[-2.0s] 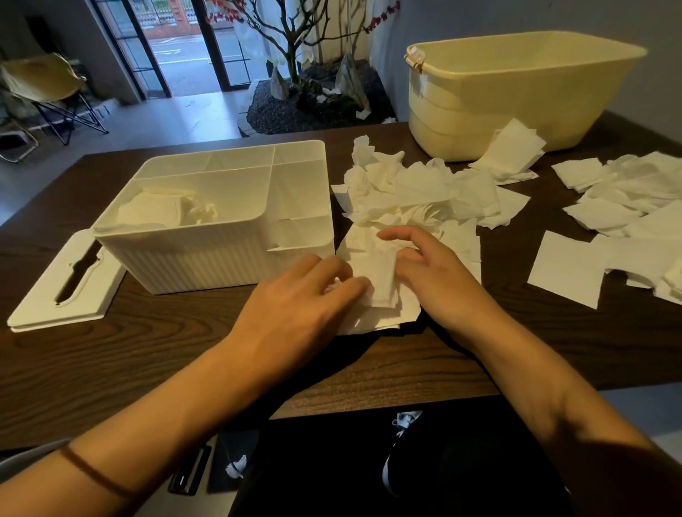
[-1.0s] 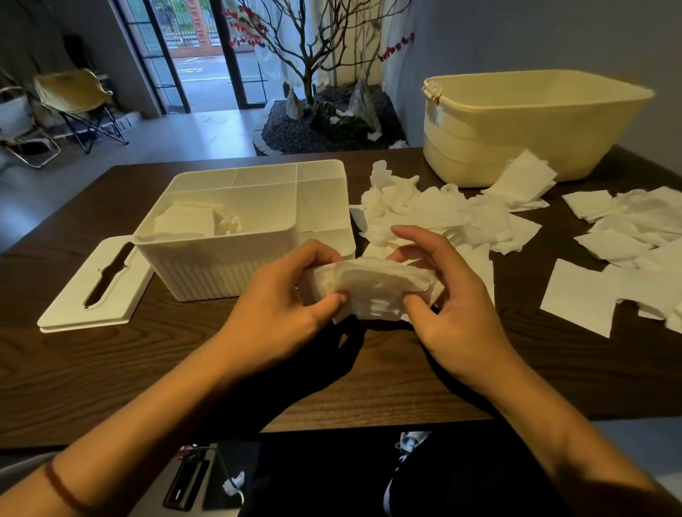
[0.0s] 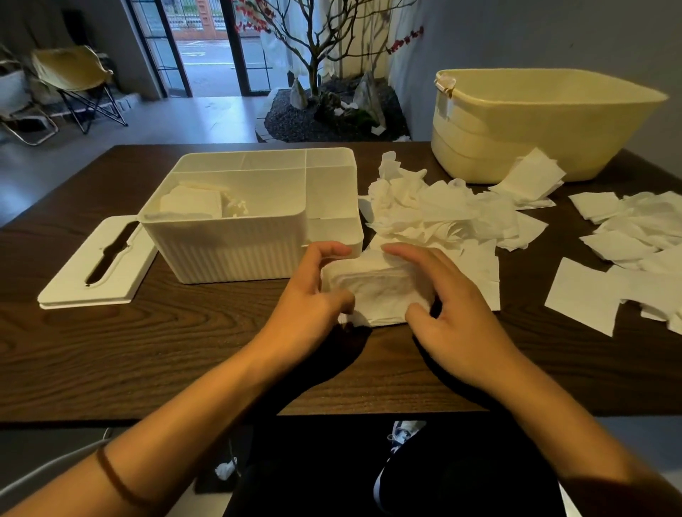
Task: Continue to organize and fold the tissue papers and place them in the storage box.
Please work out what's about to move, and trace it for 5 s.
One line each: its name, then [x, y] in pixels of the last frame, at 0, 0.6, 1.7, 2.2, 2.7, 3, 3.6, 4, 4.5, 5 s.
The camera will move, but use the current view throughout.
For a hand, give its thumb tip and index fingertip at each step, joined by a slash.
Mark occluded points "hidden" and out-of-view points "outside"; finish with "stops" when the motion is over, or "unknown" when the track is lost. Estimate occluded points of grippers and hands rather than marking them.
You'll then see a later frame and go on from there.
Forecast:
stack of folded white tissues: [377, 290] [380, 293] [376, 293] [353, 267] [350, 255] [363, 255] [354, 247] [384, 263] [390, 269] [381, 272]
left hand: [348, 305]/[358, 253] [341, 306]/[363, 265] [358, 297]/[373, 265] [349, 249]/[361, 233] [336, 231]/[354, 228] [356, 230]/[397, 220] [363, 238]/[379, 215] [397, 263]/[403, 247] [361, 223]/[409, 220] [322, 211]/[400, 212]
right hand: [409, 304]/[378, 245] [393, 309]/[385, 247] [400, 268]/[388, 220] [391, 231]/[376, 224] [380, 289]/[369, 290] [394, 244]/[386, 241] [456, 172]/[442, 168] [431, 133]/[432, 121] [393, 244]/[398, 233] [384, 246]/[388, 234]

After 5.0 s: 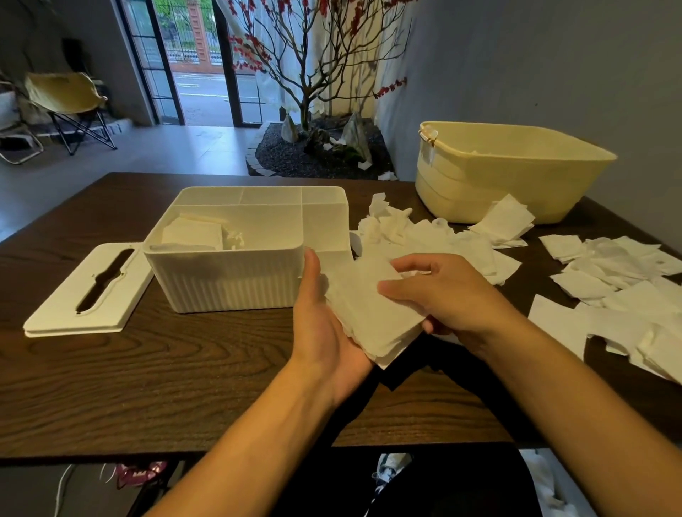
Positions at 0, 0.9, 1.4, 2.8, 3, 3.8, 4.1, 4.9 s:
stack of folded white tissues: [373, 307] [389, 279] [365, 291] [188, 184] [183, 204] [194, 226] [204, 240] [214, 232]
left hand: [320, 249]/[390, 252] [407, 307]/[408, 271] [345, 293]/[355, 284] [182, 192]/[186, 205] [167, 208]/[170, 220] [184, 242]/[203, 224] [173, 254]/[199, 252] [287, 157]/[291, 167]
right hand: [376, 283]/[379, 271] [430, 255]/[438, 232] [373, 302]/[368, 257] [231, 186]/[228, 184] [222, 206]/[214, 197] [195, 244]/[214, 225] [206, 253]/[230, 248] [312, 167]/[301, 175]

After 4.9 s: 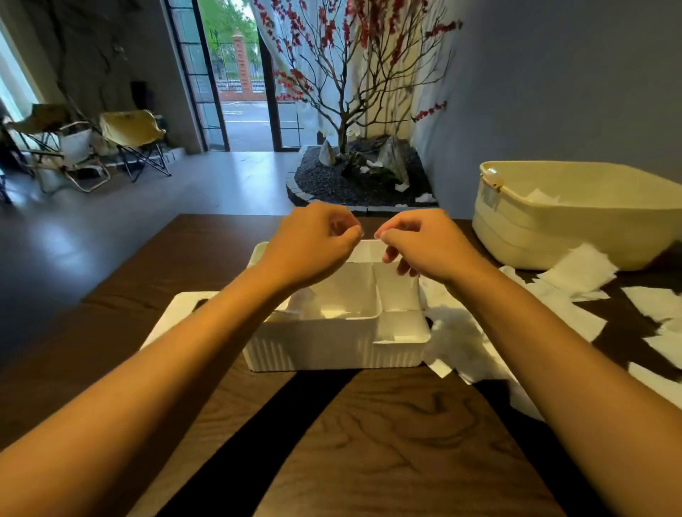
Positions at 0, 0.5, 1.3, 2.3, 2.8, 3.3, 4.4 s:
bunch of loose white tissues: [469, 320] [509, 302] [509, 290] [515, 302] [538, 285] [557, 301] [507, 287]
left hand: [362, 224]/[363, 232] [511, 288]/[500, 269] [506, 303]/[494, 277] [525, 324]/[503, 276] [500, 292]/[479, 264] [554, 300]/[553, 280] [478, 277]/[487, 267]
right hand: [384, 232]/[373, 239] [529, 276]/[517, 271] [538, 304]/[523, 264] [521, 324]/[530, 279] [559, 282]/[556, 255] [560, 281]/[546, 278] [545, 268]/[539, 271]

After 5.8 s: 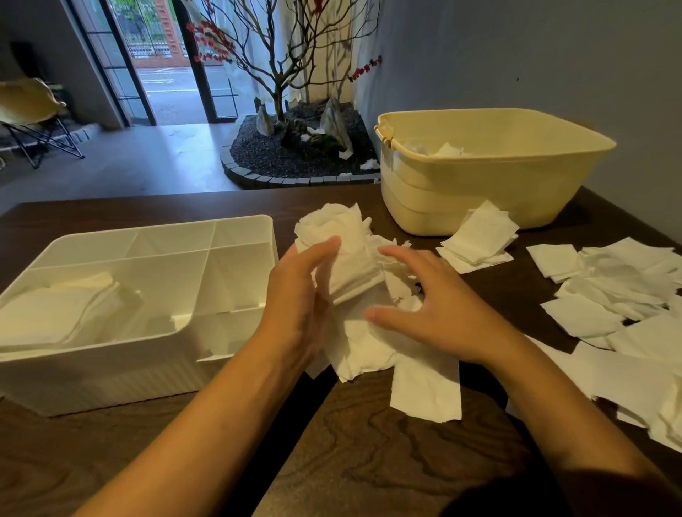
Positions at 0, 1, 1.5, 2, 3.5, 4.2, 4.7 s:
bunch of loose white tissues: [350, 256] [394, 257] [382, 263] [387, 268] [380, 280] [389, 264] [377, 284]
left hand: [345, 243]/[351, 227] [330, 252]/[331, 240] [316, 227]/[325, 220] [349, 248]/[365, 237] [365, 258]/[356, 238] [354, 263]/[380, 254] [385, 287]/[383, 253]
right hand: [367, 310]/[373, 248] [466, 256]/[439, 241] [436, 245]/[430, 243] [419, 252]/[404, 241] [402, 256]/[397, 241] [433, 225]/[428, 210] [408, 238]/[408, 229]

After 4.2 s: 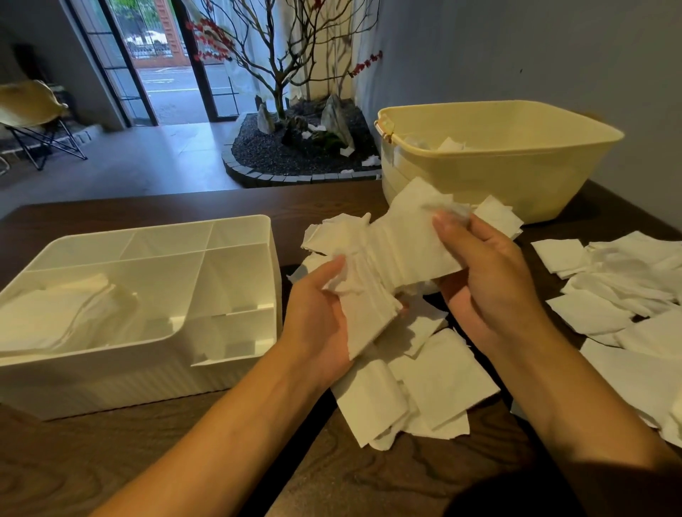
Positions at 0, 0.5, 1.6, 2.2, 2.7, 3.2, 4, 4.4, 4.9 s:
bunch of loose white tissues: [389, 261] [377, 282] [388, 278] [390, 283] [390, 282] [413, 285] [376, 283] [380, 289] [388, 293]
left hand: [354, 260]/[381, 251] [385, 284]/[384, 250] [361, 262]/[356, 254] [374, 273]/[394, 260] [367, 265]/[401, 246] [406, 281]/[419, 265] [350, 260]/[382, 236] [354, 257]/[384, 238] [364, 259]/[383, 237]
right hand: [434, 220]/[428, 205] [409, 234]/[408, 225] [452, 208]/[448, 203] [443, 233]/[442, 198] [425, 244]/[424, 238] [437, 231]/[432, 225] [418, 270]/[403, 269] [419, 239]/[413, 266] [424, 248]/[414, 255]

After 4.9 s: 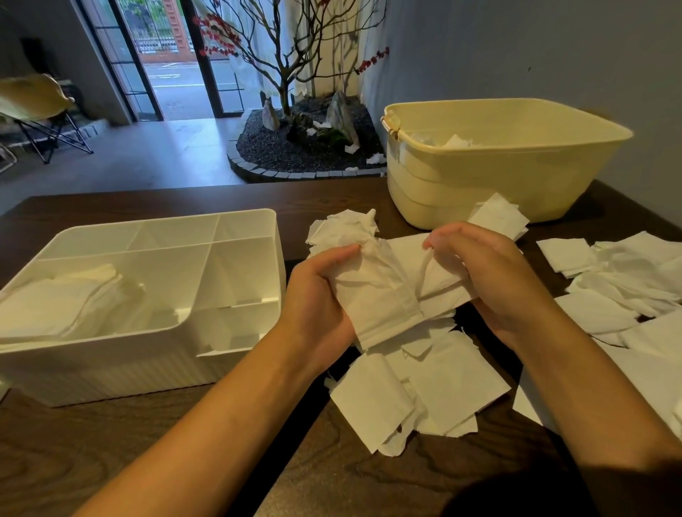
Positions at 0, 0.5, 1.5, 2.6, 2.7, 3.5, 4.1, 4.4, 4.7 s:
bunch of loose white tissues: [392, 288] [396, 280] [402, 271] [405, 277] [406, 275] [431, 253] [429, 253] [470, 232] [477, 225]
single white tissue sheet: hidden hidden hidden hidden hidden [376, 266] [394, 298] [390, 286] [369, 288]
left hand: [369, 254]/[388, 233] [372, 252]/[380, 238] [373, 267]/[379, 256] [364, 267]/[377, 260] [364, 273]/[383, 251] [365, 255]/[367, 241] [394, 277]/[401, 268] [380, 252]/[375, 230] [366, 249]/[378, 231]
right hand: [429, 244]/[419, 251] [418, 273]/[425, 232] [414, 250]/[398, 226] [404, 272]/[399, 256] [407, 271]/[394, 258] [430, 247]/[399, 234] [433, 247]/[406, 246] [474, 235]/[443, 216] [500, 232]/[456, 206]

